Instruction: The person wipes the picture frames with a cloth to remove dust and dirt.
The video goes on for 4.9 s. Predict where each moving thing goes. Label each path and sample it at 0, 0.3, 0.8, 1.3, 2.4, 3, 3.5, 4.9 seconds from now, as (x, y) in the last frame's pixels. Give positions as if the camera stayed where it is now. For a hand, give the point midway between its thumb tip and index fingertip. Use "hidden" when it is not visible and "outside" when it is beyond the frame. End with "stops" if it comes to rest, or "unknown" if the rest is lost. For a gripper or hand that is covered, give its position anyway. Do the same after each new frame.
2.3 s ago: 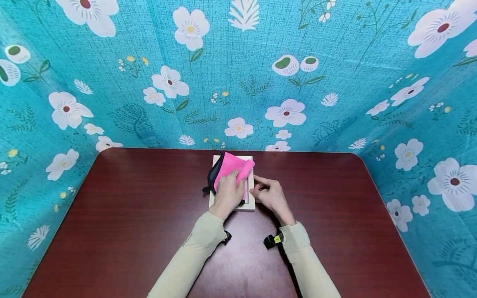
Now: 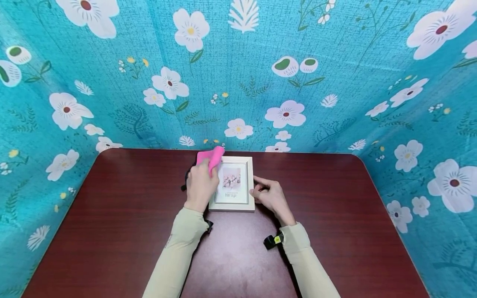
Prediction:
pink cloth with black trim: (205, 166) (209, 169) (213, 171) (214, 172) (226, 173) (233, 174) (214, 167) (208, 192)
left hand: (216, 168) (225, 170) (230, 178) (232, 178) (244, 178) (245, 179) (216, 157) (231, 198)

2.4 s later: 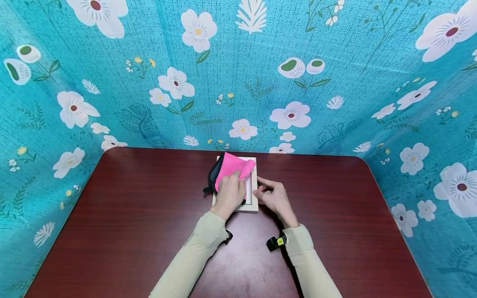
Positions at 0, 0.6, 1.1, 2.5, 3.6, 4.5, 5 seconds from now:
pink cloth with black trim: (230, 173) (236, 175) (218, 167) (212, 192) (217, 194) (232, 195) (238, 198)
left hand: (247, 178) (249, 179) (220, 158) (234, 198) (240, 201) (253, 198) (256, 188)

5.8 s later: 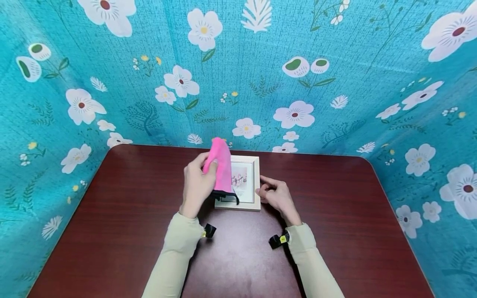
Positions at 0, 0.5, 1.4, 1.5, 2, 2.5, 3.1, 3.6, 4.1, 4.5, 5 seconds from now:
pink cloth with black trim: (221, 168) (196, 161) (213, 182) (213, 183) (219, 189) (225, 188) (235, 188) (238, 189) (250, 201) (243, 228) (240, 237)
left hand: (220, 156) (192, 152) (231, 184) (232, 189) (241, 196) (247, 197) (257, 193) (260, 191) (250, 189) (236, 212) (229, 225)

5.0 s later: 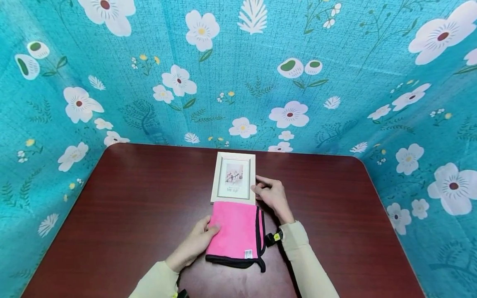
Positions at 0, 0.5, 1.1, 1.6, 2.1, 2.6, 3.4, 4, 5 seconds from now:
pink cloth with black trim: (236, 234) (235, 235) (234, 234) (229, 236) (228, 239) (263, 188) (260, 163) (264, 169) (263, 180)
left hand: (225, 222) (220, 227) (216, 200) (220, 176) stops
right hand: (257, 181) (257, 182) (261, 186) (249, 216) (238, 231) (271, 183) (264, 160) (266, 165) (266, 179)

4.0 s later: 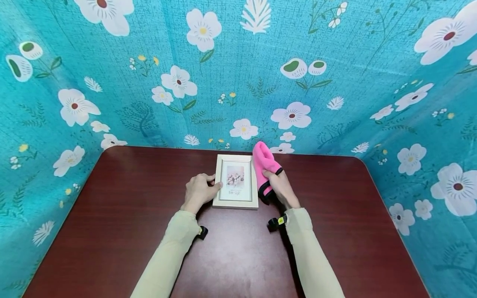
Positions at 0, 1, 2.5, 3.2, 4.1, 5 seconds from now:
pink cloth with black trim: (265, 171) (265, 182) (268, 217) (283, 164) (266, 165) (267, 175)
right hand: (268, 167) (268, 182) (273, 221) (287, 166) (268, 162) (269, 173)

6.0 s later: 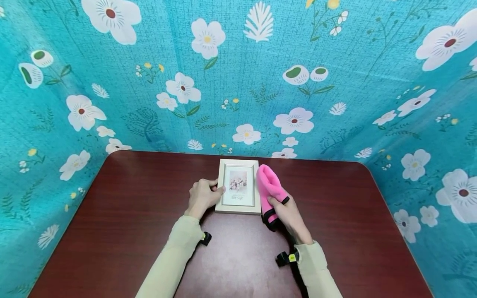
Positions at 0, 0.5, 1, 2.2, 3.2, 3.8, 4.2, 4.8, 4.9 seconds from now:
pink cloth with black trim: (271, 195) (271, 202) (272, 212) (272, 170) (271, 178) (272, 185) (273, 188) (274, 200) (275, 203)
right hand: (274, 193) (274, 200) (275, 210) (263, 173) (263, 183) (265, 190) (265, 194) (266, 207) (267, 210)

